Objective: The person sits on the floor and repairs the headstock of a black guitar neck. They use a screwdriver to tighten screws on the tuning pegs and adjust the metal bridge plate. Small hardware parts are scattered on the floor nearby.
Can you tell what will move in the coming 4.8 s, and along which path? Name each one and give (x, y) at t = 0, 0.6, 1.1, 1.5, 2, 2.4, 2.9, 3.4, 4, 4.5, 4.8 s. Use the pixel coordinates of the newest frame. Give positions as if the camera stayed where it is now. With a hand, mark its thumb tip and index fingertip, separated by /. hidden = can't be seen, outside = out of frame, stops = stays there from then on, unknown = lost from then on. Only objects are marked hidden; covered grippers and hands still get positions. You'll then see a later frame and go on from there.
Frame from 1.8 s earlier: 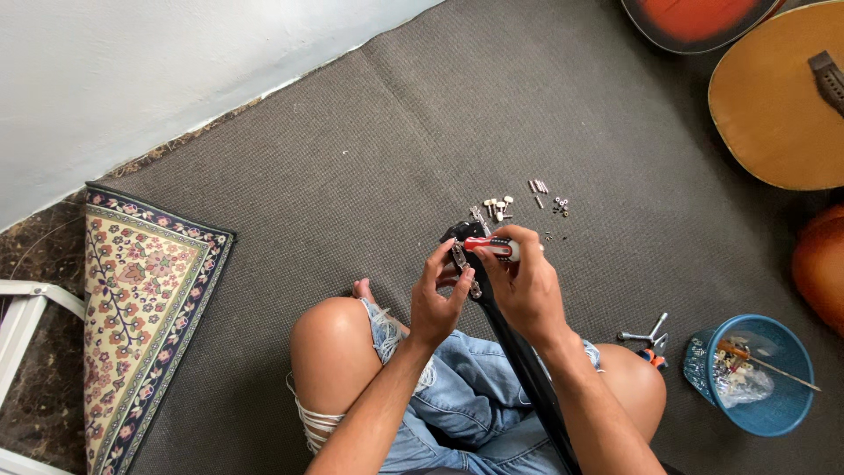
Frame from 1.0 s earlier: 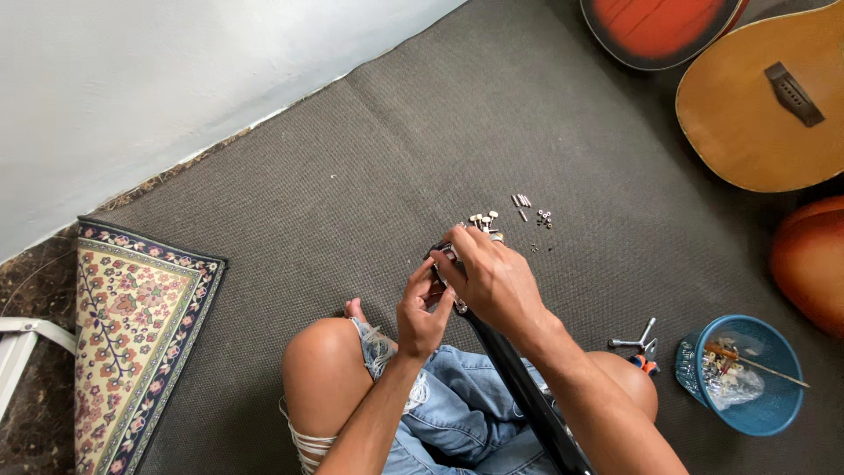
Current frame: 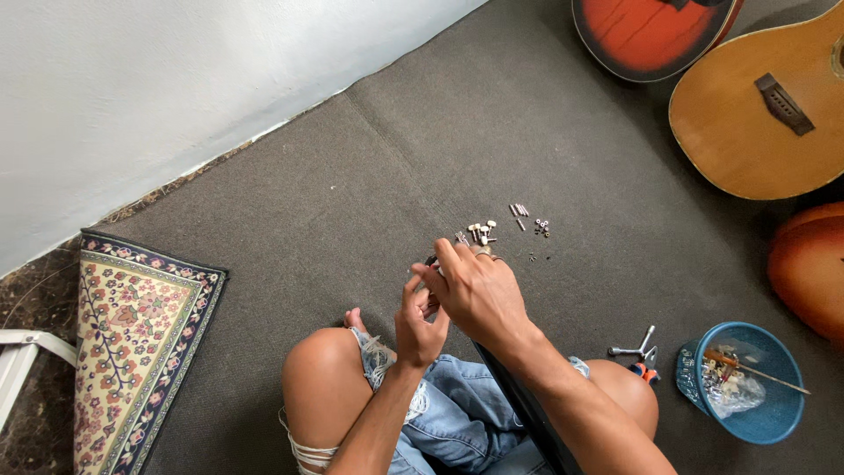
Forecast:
stars-and-stripes screwdriver: (439, 267) (440, 270) (440, 264) (446, 262) (444, 266) (446, 261) (442, 263) (446, 262) (447, 268) (457, 266) (522, 323)
right hand: (423, 270)/(441, 255) (430, 275)/(433, 253) (429, 265)/(441, 247) (435, 263)/(444, 248) (434, 270)/(438, 244) (436, 261)/(445, 244) (428, 267)/(442, 247) (431, 263)/(443, 247) (427, 270)/(447, 251) (441, 276)/(452, 258) (513, 315)/(513, 306)

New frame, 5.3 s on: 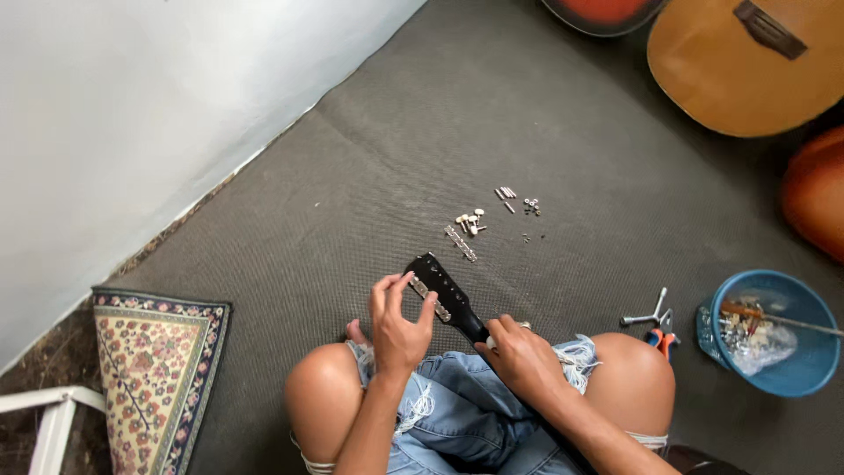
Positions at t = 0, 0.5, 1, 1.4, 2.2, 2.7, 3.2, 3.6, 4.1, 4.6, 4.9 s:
black guitar neck: (480, 335) (478, 333) (476, 335) (478, 335) (475, 341) (477, 356) (487, 365) (514, 376) (526, 378) (525, 375) (518, 370)
stars-and-stripes screwdriver: (491, 342) (490, 341) (491, 340) (491, 340) (489, 340) (481, 332) (486, 332) (515, 308) (541, 252) (550, 242) (533, 260)
left hand: (433, 298)/(412, 276) (411, 282)/(410, 279) (406, 277)/(404, 278) (406, 280)/(407, 276) (464, 313)/(461, 311) (460, 312)/(458, 311) (460, 315)/(458, 316) (457, 309)/(471, 298) (463, 307)/(474, 299) (461, 307)/(473, 299) (462, 304)/(471, 290)
right hand: (478, 349)/(496, 342) (478, 348)/(494, 340) (477, 347)/(495, 339) (476, 347)/(495, 340) (473, 350)/(490, 340) (457, 331)/(462, 315) (467, 325)/(469, 319) (498, 303)/(502, 298) (536, 260)/(540, 260) (541, 244)/(542, 242) (519, 265)/(519, 259)

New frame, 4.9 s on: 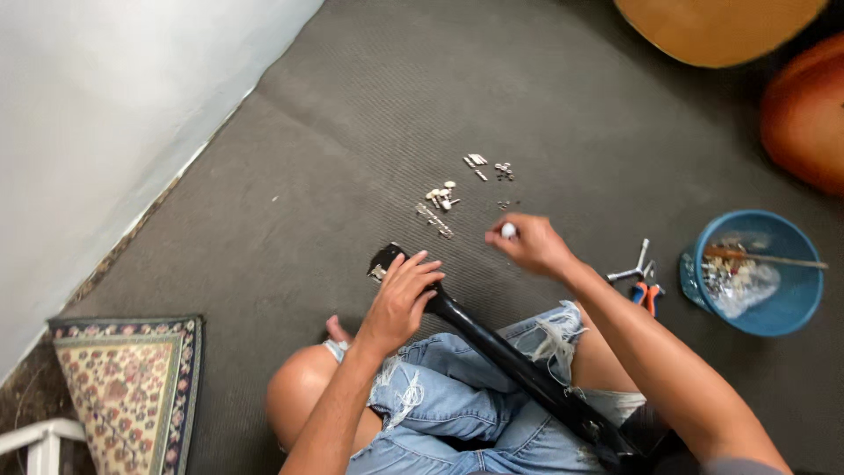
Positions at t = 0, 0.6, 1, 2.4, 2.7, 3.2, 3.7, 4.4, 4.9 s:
black guitar neck: (501, 352) (484, 360) (485, 363) (486, 364) (487, 364) (487, 365) (482, 364) (478, 355) (472, 351)
stars-and-stripes screwdriver: (508, 232) (474, 318) (475, 319) (477, 317) (477, 318) (476, 314) (457, 293) (446, 279) (452, 279)
left hand: (437, 291)/(445, 276) (425, 300)/(427, 280) (386, 287)/(384, 266) (380, 285)/(378, 276) (381, 288)/(381, 276) (379, 283)/(381, 273) (379, 280)/(382, 271) (386, 280)/(388, 270) (398, 284)/(391, 269)
right hand: (493, 240)/(493, 233) (456, 332)/(459, 312) (457, 332)/(459, 313) (459, 331)/(462, 311) (457, 333)/(461, 312) (459, 331)/(461, 309) (451, 270)/(468, 298) (448, 275)/(437, 269) (458, 273)/(446, 269)

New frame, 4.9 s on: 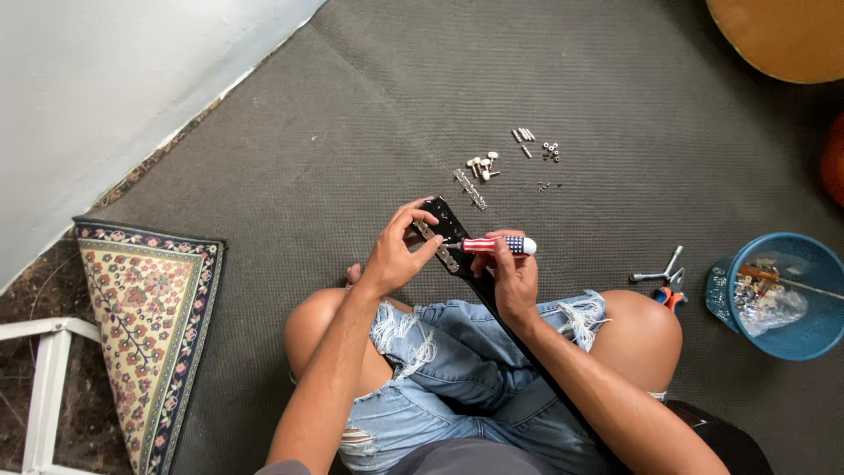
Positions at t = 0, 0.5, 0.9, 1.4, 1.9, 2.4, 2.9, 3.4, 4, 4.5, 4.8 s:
black guitar neck: (501, 318) (500, 320) (500, 317) (499, 317) (499, 317) (499, 319) (498, 325) (508, 343) (519, 353) stops
stars-and-stripes screwdriver: (493, 245) (495, 244) (498, 244) (494, 246) (494, 248) (491, 253) (485, 260) (447, 265) (444, 261) stops
left hand: (439, 240)/(434, 224) (433, 240)/(434, 224) (437, 253)/(434, 224) (436, 255)/(439, 230) (432, 260)/(439, 231) (438, 260)/(440, 230) (438, 259)/(439, 229) (433, 257)/(439, 229) (436, 260)/(440, 247) stops
right hand: (501, 239)/(488, 235) (516, 240)/(492, 234) (520, 240)/(496, 233) (514, 243)/(492, 235) (513, 242)/(492, 236) (505, 242)/(489, 241) (482, 258)/(480, 251) (430, 271)/(442, 246) (427, 265)/(439, 254) (438, 266)/(449, 256) (434, 268)/(445, 257)

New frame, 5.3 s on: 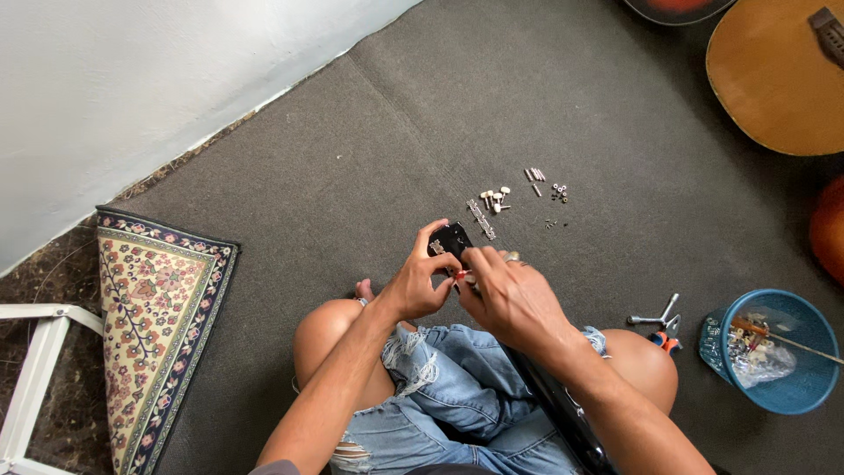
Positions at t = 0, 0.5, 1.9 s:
right hand: (461, 282)/(467, 270) (456, 287)/(469, 276) (445, 285)/(450, 277)

